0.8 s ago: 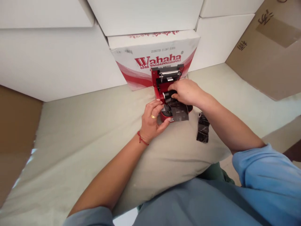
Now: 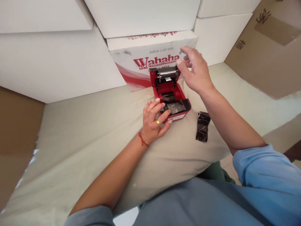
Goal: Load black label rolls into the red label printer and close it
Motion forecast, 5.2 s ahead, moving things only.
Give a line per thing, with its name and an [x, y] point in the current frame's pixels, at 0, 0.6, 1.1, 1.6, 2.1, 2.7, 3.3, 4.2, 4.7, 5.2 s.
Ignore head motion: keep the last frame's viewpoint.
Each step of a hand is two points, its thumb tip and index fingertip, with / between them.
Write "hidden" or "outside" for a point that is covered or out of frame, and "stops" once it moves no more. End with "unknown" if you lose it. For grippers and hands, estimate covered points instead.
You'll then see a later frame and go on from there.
black label roll with longer tail: [171, 101] [171, 101] hidden hidden hidden hidden [171, 101] [190, 144] stops
black label roll with shorter tail: [203, 124] [203, 124] [203, 124] [203, 124] [203, 124] [203, 124] [203, 124] [203, 124] [212, 113] [171, 97]
left hand: [169, 121]/[171, 113] [170, 120]/[173, 113] [169, 119]/[171, 112] [166, 118]/[166, 109] [158, 112]/[163, 107] [158, 108]/[161, 111] [168, 118]/[164, 107] stops
right hand: [175, 60]/[173, 51] [170, 78]/[165, 70] [176, 100]/[173, 100] [177, 105]/[172, 100] [195, 107]/[187, 107] [202, 102]/[193, 106] [172, 93]/[168, 93] [188, 127]/[185, 125] [213, 118]/[206, 108] [170, 94]/[163, 91]

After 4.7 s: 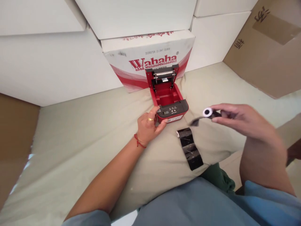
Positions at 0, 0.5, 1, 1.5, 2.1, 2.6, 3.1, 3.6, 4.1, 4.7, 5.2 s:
black label roll with longer tail: [189, 145] [189, 145] [189, 145] [189, 145] [189, 145] [189, 145] [189, 145] [189, 145] [189, 145] [186, 137] [169, 102]
black label roll with shorter tail: [209, 115] [168, 99] [167, 102] [167, 102] hidden hidden [167, 103] [170, 97] [201, 118] [202, 126] [202, 126]
left hand: [165, 120]/[159, 107] [165, 120]/[159, 107] [165, 120]/[166, 109] [164, 119]/[169, 113] [164, 120]/[163, 110] [157, 114]/[161, 111] [167, 120]/[160, 111] [167, 121]/[159, 109] [166, 121]/[158, 108] [167, 121]/[158, 108] [165, 122]/[167, 113]
right hand: [210, 120]/[204, 110] [167, 95]/[160, 92] [166, 82]/[161, 79] [169, 78]/[165, 76] [174, 107]/[171, 95] [184, 98]/[177, 98] [170, 95]/[167, 97] [176, 97]/[173, 94] [204, 112]/[201, 112] [190, 130]/[182, 125] [170, 95]/[166, 92]

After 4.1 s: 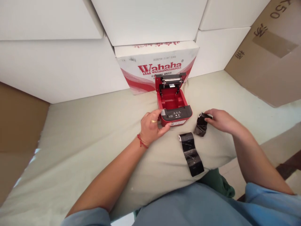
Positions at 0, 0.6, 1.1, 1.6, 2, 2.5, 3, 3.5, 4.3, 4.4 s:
red label printer with black lid: [173, 100] [173, 100] [173, 100] [173, 100] [172, 102] [176, 106] [174, 104] stops
black label roll with longer tail: [190, 151] [189, 140] [173, 105] stops
black label roll with shorter tail: [203, 122] [205, 130] stops
left hand: [170, 123]/[163, 110] [170, 123]/[163, 110] [169, 124]/[171, 115] [169, 124]/[171, 114] [174, 129]/[170, 108] [171, 124]/[177, 116] [170, 123]/[175, 117] [169, 124]/[173, 118] [161, 118]/[165, 114] [162, 116]/[166, 115]
right hand: [206, 117]/[203, 116] [193, 133]/[185, 127] [174, 99]/[171, 95] [180, 75]/[175, 73] [176, 75]/[170, 78] [179, 86]/[172, 85] [178, 108]/[173, 105] [179, 110]/[174, 105] [175, 112]/[174, 104] [175, 113]/[174, 105]

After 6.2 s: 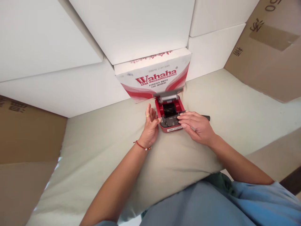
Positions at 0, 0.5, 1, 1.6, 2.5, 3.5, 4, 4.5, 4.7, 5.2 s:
black label roll with longer tail: [170, 113] [171, 113] [171, 114] [191, 147] [194, 150] stops
black label roll with shorter tail: [206, 119] [206, 119] [206, 119] [206, 119] [212, 117] [171, 110] hidden hidden hidden hidden
left hand: [162, 118]/[150, 104] [159, 119]/[156, 111] [159, 121]/[155, 111] [156, 118]/[156, 116] [133, 163]/[130, 147] [174, 132]/[177, 117] [174, 134]/[179, 124] [174, 133]/[176, 122] [161, 124]/[156, 114] [161, 120]/[148, 105]
right hand: [182, 125]/[177, 125] [172, 104]/[169, 106] [171, 106]/[169, 109] [189, 140]/[186, 138] [205, 114]/[203, 108] [174, 76]/[171, 70] [178, 108]/[172, 109] [177, 112]/[173, 112] [178, 117]/[173, 116] [184, 128]/[179, 130]

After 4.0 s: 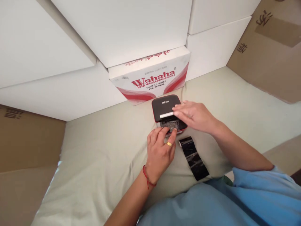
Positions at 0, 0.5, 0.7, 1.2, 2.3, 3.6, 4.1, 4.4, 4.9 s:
black label roll with longer tail: [192, 155] [192, 155] [192, 155] [192, 155] [192, 155] [169, 117] [170, 117] [170, 117] hidden
black label roll with shorter tail: hidden hidden hidden hidden [206, 128] [204, 142] stops
left hand: [171, 139]/[177, 130] [171, 140]/[174, 128] [158, 129]/[153, 119] [158, 125]/[146, 108] [157, 124]/[155, 113] [155, 124]/[153, 115] [167, 134]/[167, 126] [167, 134]/[168, 129] [171, 133]/[173, 126]
right hand: [175, 113]/[170, 113] [175, 117]/[171, 116] [176, 122]/[171, 121] [182, 135]/[176, 137] [208, 120]/[207, 120] [167, 109]/[166, 111] [171, 94]/[167, 89] [175, 102]/[169, 95] [179, 114]/[172, 111]

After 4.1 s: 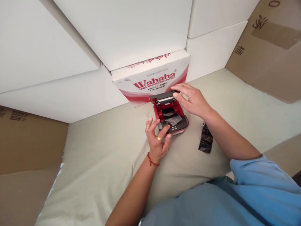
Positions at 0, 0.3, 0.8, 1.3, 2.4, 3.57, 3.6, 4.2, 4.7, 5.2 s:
black label roll with longer tail: [171, 117] [171, 117] hidden hidden [170, 118] [189, 159] stops
black label roll with shorter tail: [206, 137] [206, 137] [206, 137] [206, 137] [206, 137] [206, 134] [208, 132] [169, 116] stops
left hand: [169, 134]/[169, 127] [169, 134]/[170, 130] [172, 134]/[175, 126] [164, 132]/[158, 120] [160, 125]/[154, 113] [160, 125]/[155, 114] [160, 125]/[155, 114] [160, 124]/[155, 115] [166, 135]/[160, 122] [174, 136]/[176, 128]
right hand: [172, 95]/[168, 90] [176, 103]/[171, 96] [181, 115]/[174, 112] [174, 120]/[173, 114] [169, 109]/[167, 112] [208, 131]/[204, 126] [208, 132]/[204, 125] [169, 111]/[165, 109] [166, 90]/[162, 89] [169, 98]/[164, 96]

